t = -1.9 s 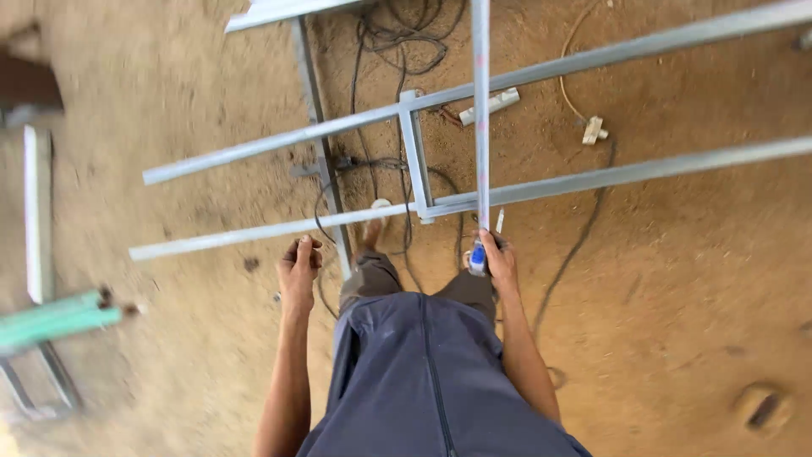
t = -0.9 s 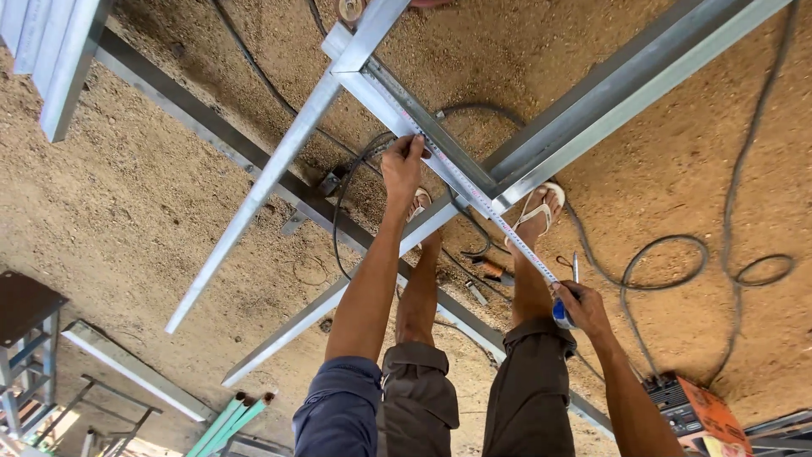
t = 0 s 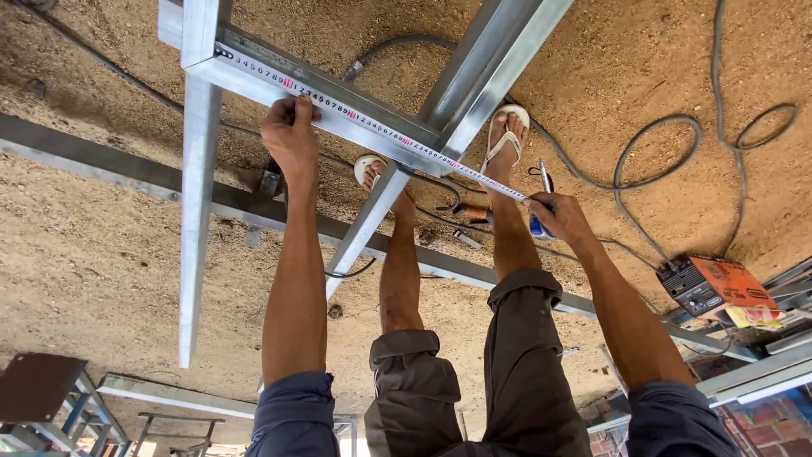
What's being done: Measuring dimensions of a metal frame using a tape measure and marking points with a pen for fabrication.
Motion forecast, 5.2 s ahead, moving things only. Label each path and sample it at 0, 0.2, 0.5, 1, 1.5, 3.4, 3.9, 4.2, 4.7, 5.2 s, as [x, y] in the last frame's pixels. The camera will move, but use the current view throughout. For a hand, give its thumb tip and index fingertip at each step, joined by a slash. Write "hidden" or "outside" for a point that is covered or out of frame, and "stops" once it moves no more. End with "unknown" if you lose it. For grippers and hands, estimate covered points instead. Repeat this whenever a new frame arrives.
blue tape measure: [540, 225] [586, 260] outside hidden hidden hidden hidden hidden hidden hidden
white marker pen: [546, 179] [586, 202] outside hidden hidden hidden hidden hidden hidden hidden
left hand: [303, 98]/[312, 105] [317, 134]/[328, 146] [525, 252]/[527, 260] unknown
right hand: [529, 204]/[525, 208] [566, 231]/[562, 230] [784, 257]/[774, 261] unknown

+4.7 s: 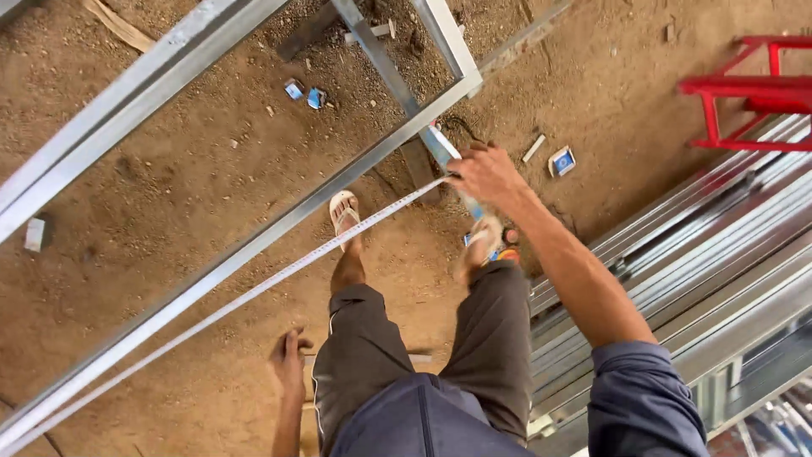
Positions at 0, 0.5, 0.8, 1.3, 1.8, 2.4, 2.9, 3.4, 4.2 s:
blue tape measure: [464, 178] [526, 67] [520, 56] [520, 53] [508, 64] [501, 66] [503, 57] [503, 67] [505, 64]
white marker pen: [445, 143] [508, 35] [498, 27] [500, 25] [489, 28] [483, 10] outside [487, 4] [484, 5]
left hand: [293, 333]/[304, 331] [445, 201]/[447, 205] [458, 133]/[455, 131] [411, 128]/[403, 120] [407, 120]/[403, 117] [412, 140]/[400, 135] [334, 181]/[324, 177] [346, 169]/[340, 174] [345, 168]/[340, 173]
right hand: [440, 182]/[453, 170] [507, 73]/[508, 67] [500, 56]/[501, 49] [504, 53]/[508, 47] [491, 61]/[491, 47] [481, 40]/[484, 37] [488, 15]/[489, 10] [489, 36]/[487, 30] [489, 38]/[488, 33]

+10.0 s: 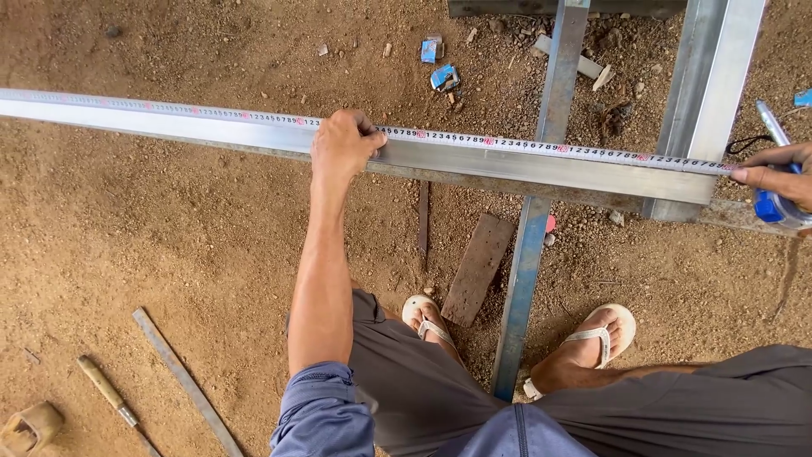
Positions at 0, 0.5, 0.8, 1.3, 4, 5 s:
blue tape measure: [775, 204] [775, 206] [771, 205] [775, 204] [769, 188] [770, 191]
left hand: [381, 140]/[376, 136] [382, 140]/[376, 138] [383, 141]/[376, 139] [383, 141]/[376, 137] [434, 132]/[443, 115] [445, 136]/[439, 119]
right hand: [734, 179]/[735, 172] [733, 179]/[735, 170] [730, 175]/[733, 172] [733, 179]/[734, 170] [741, 157]/[738, 160] [732, 162]/[748, 148]

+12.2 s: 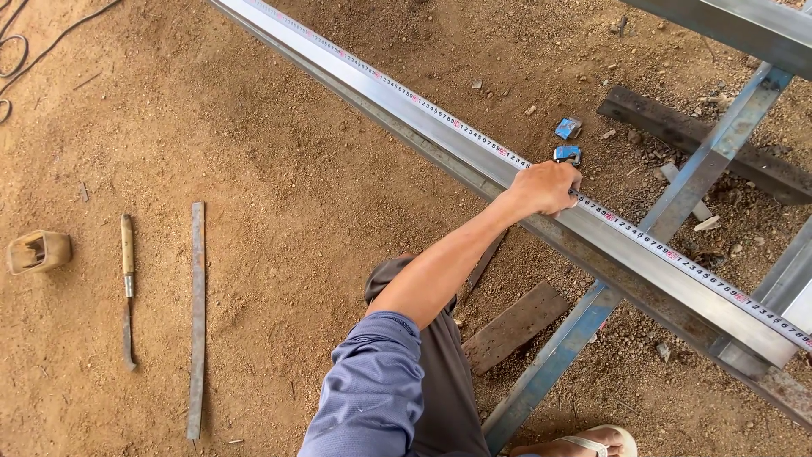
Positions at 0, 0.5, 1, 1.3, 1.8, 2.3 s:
left hand: [572, 202]/[575, 199] [574, 201]/[575, 199] [575, 204]/[575, 192] [572, 208]/[574, 200] [573, 206]/[575, 197] [572, 135]/[561, 132]

